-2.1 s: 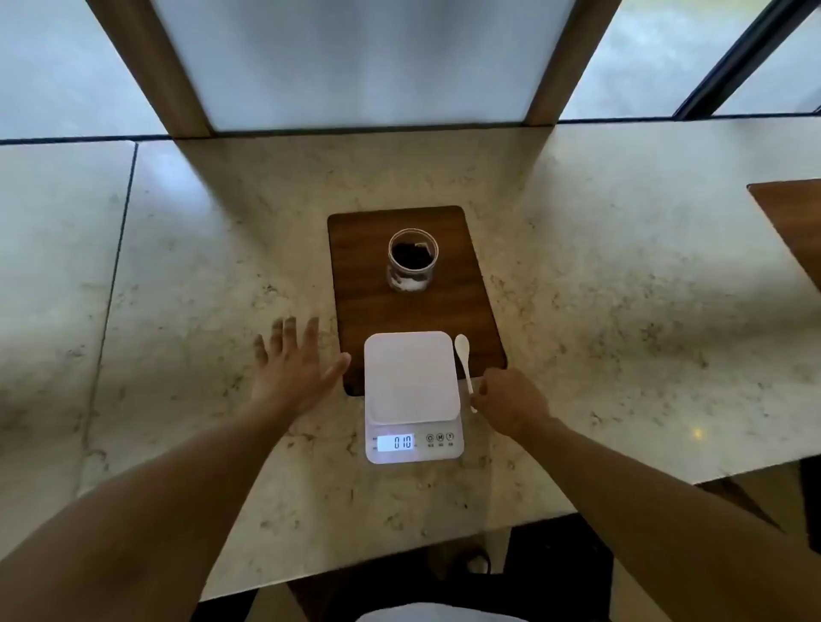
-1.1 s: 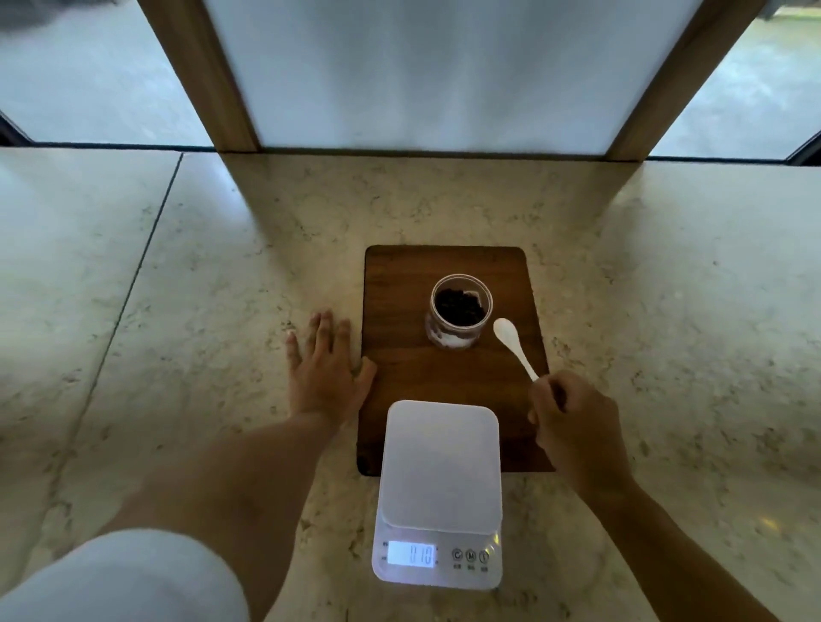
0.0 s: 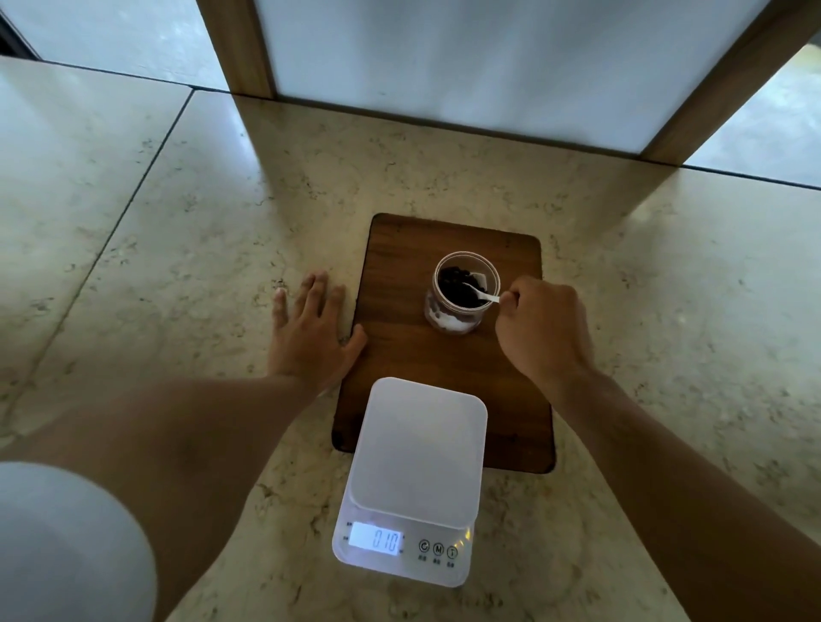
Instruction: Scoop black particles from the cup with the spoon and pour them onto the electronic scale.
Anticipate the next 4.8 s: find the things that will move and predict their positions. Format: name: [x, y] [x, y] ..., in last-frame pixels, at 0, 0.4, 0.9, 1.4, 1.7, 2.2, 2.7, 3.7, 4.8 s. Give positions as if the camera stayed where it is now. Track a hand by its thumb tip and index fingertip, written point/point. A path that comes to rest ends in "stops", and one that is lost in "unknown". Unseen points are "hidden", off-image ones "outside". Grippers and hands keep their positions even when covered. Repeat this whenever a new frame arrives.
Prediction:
white plastic spoon: [485, 295] [481, 297] [481, 293] [484, 293] [487, 293] [490, 299] [470, 357] [456, 436] [487, 295]
spoonful of dark coffee beans: hidden hidden hidden [456, 277] [460, 277] [460, 279] [438, 336] [425, 432] [425, 435]
right hand: [512, 292]/[510, 308] [510, 292]/[495, 312] [514, 292]/[499, 313] [517, 295]/[502, 313] [523, 298]/[507, 315] [532, 305]/[513, 323] [517, 365]/[502, 389] [499, 470]/[488, 483] [524, 318]/[516, 329]

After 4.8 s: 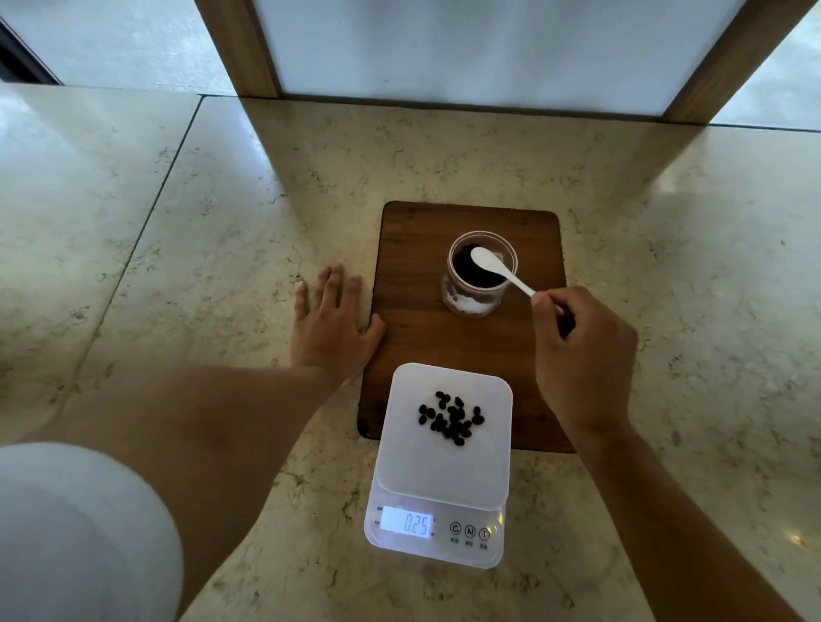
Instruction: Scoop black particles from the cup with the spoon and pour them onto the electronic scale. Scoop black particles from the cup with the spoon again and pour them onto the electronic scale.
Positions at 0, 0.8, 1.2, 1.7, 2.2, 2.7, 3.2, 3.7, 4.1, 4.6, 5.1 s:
white plastic spoon: [504, 272] [497, 256] [502, 262] [498, 269] [499, 271] [500, 274] [502, 270] [510, 264] [511, 269] [475, 347] [483, 415]
spoonful of dark coffee beans: hidden hidden hidden hidden hidden [471, 263] [470, 261] [480, 256] [476, 261] [440, 343] [450, 410]
right hand: [544, 292]/[537, 305] [524, 266]/[527, 272] [534, 245]/[531, 255] [527, 257]/[524, 273] [532, 263]/[528, 279] [537, 269]/[529, 286] [541, 270]/[532, 287] [552, 261]/[542, 280] [560, 264]/[549, 288] [526, 336]/[519, 363] [529, 410]/[524, 429]

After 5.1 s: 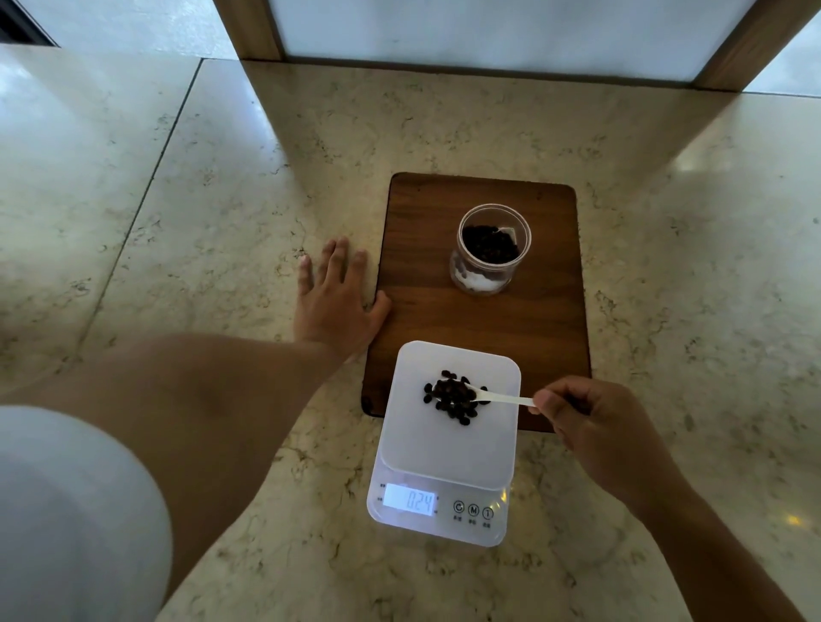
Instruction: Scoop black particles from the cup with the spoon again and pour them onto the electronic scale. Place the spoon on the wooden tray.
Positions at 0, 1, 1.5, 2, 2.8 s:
white plastic spoon: [490, 396] [513, 385] [577, 394] [550, 397] [553, 399]
right hand: [538, 391]/[532, 411] [568, 413]/[554, 417] [591, 440]/[576, 447] [565, 444]/[561, 446] [556, 447]/[560, 443]

